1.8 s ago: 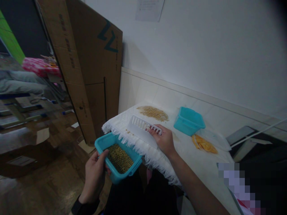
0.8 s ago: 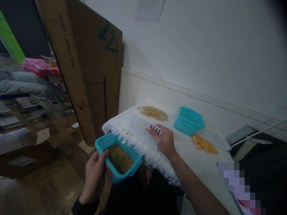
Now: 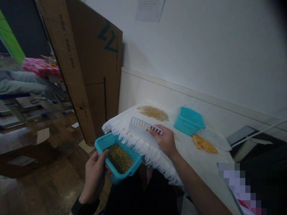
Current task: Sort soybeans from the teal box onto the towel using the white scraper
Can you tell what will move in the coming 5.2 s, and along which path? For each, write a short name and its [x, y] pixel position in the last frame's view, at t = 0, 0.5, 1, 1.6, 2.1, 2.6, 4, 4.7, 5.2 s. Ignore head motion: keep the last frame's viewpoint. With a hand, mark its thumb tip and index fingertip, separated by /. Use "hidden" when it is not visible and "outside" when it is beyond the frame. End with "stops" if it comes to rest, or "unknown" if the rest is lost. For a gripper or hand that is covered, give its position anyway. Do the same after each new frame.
teal plastic box containing beans: [118, 158] [118, 158] [118, 158] [119, 158] [118, 158] [115, 156] [112, 155] [119, 159] [121, 160]
white slotted scraper: [143, 130] [146, 133] [146, 133] [144, 135] [143, 135] [140, 128] [150, 128] [160, 123] [163, 126]
left hand: [110, 150]/[106, 159] [110, 150]/[106, 158] [111, 150]/[107, 158] [110, 149]/[106, 158] [110, 149]/[106, 158] [107, 148]/[103, 156] [104, 148]/[100, 155] [111, 151]/[106, 158] [114, 152]/[108, 159]
right hand: [149, 129]/[149, 131] [153, 133]/[152, 133] [153, 135]/[152, 135] [152, 136]/[150, 136] [150, 135]/[149, 135] [146, 130]/[146, 130] [154, 125]/[155, 126] [163, 121]/[165, 122] [168, 126]/[168, 126]

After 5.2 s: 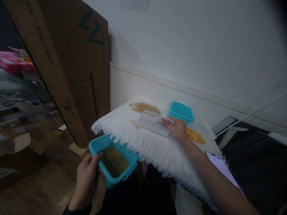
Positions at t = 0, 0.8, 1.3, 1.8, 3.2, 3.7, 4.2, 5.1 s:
white slotted scraper: [155, 122] [154, 128] [154, 128] [153, 132] [133, 121] [151, 129] [173, 134] [155, 128]
right hand: [159, 121]/[160, 121] [159, 126]/[160, 126] [158, 127]/[159, 128] [158, 131]/[158, 131] [139, 119]/[139, 119] [157, 127]/[159, 128] [178, 132]/[180, 133] [158, 126]/[161, 126]

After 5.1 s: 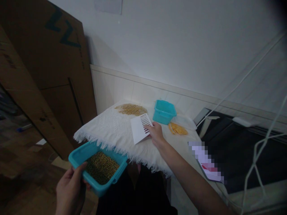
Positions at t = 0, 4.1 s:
white slotted scraper: [141, 128] [149, 121]
right hand: [145, 126]/[147, 125] [157, 121]/[152, 120]

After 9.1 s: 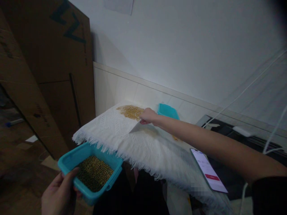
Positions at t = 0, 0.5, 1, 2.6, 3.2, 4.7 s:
teal plastic box containing beans: hidden [91, 171] hidden [94, 171] [96, 172] [96, 178]
white slotted scraper: [137, 126] [134, 124] [131, 125] hidden [127, 122] [144, 126]
right hand: [138, 118]/[136, 117] [134, 117]/[131, 115] [130, 119]/[128, 118] unknown

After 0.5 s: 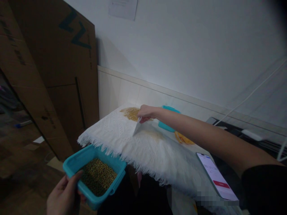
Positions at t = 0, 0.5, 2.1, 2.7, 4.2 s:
teal plastic box containing beans: [95, 174] hidden [98, 174] [100, 175] [100, 181]
white slotted scraper: [137, 126] [134, 128] hidden [130, 125] [148, 129]

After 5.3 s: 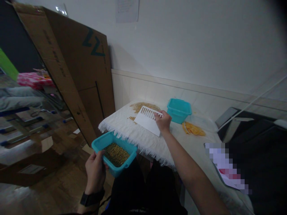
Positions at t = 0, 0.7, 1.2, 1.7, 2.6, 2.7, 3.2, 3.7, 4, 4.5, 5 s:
white slotted scraper: [148, 120] [145, 120] [138, 123] [125, 136] [146, 120] [145, 120] [142, 121] [140, 125] [138, 125] [136, 125] [126, 132]
right hand: [155, 113]/[155, 114] [151, 115]/[153, 115] [144, 127]/[140, 125] [137, 140]/[131, 138] [152, 122]/[150, 120] [151, 122]/[149, 120] [148, 122]/[145, 120] [147, 128]/[143, 126] [145, 128]/[142, 126] [142, 128]/[139, 126] [136, 135]/[132, 134]

